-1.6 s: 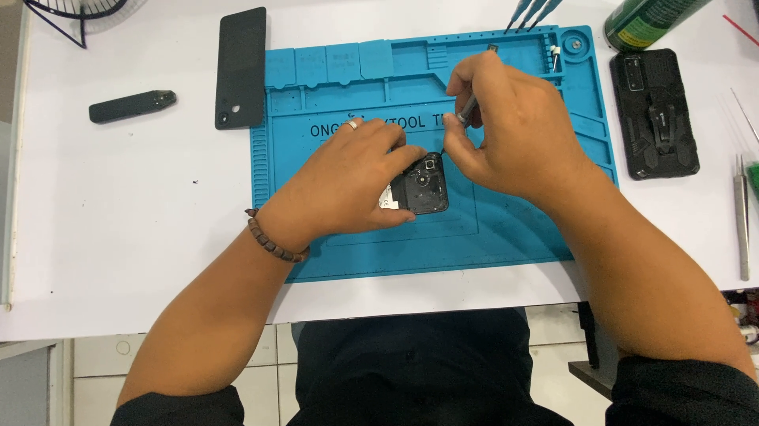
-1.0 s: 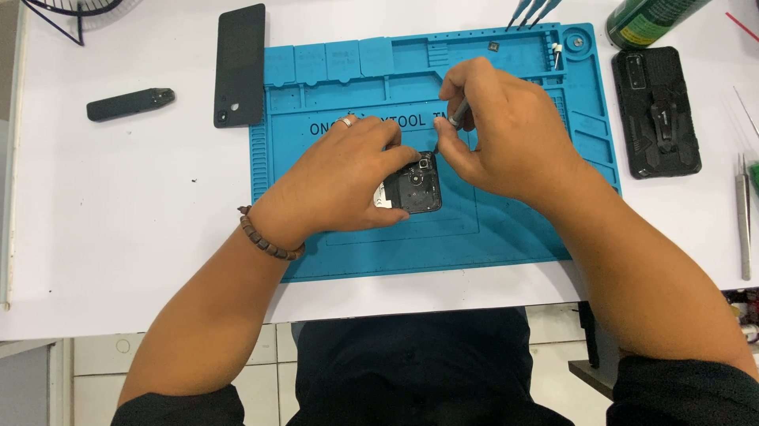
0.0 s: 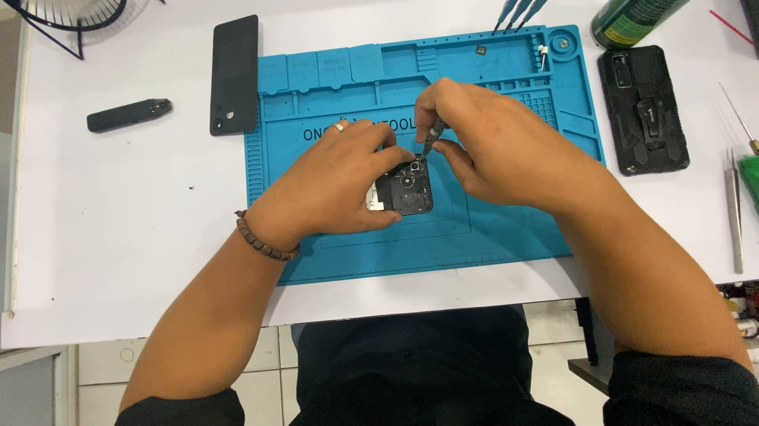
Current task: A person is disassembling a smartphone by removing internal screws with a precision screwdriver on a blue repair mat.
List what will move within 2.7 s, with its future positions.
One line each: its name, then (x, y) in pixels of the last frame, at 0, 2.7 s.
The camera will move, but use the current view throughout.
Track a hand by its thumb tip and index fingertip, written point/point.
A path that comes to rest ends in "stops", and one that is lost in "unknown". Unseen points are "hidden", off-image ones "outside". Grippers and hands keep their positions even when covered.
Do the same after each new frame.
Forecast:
left hand: (400, 220)/(411, 162) (382, 15)/outside
right hand: (444, 147)/(429, 127) (432, 139)/(417, 106)

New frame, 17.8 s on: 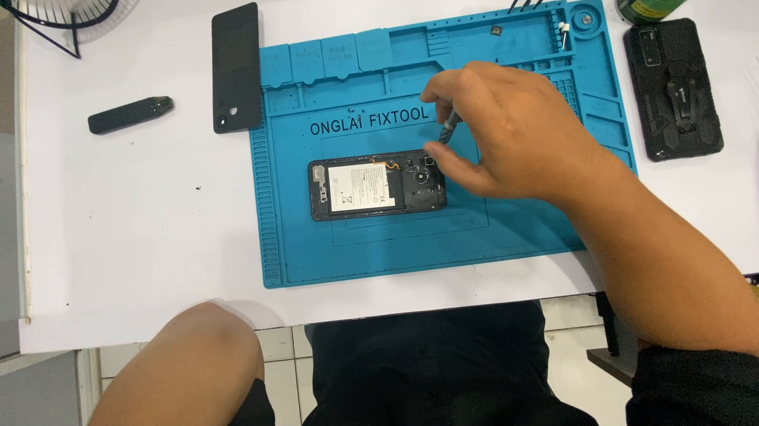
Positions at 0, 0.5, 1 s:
gray precision screwdriver: (449, 125) (457, 122) (480, 81)
right hand: (435, 142)/(433, 100) (450, 138)/(442, 102) (460, 84)/(493, 33)

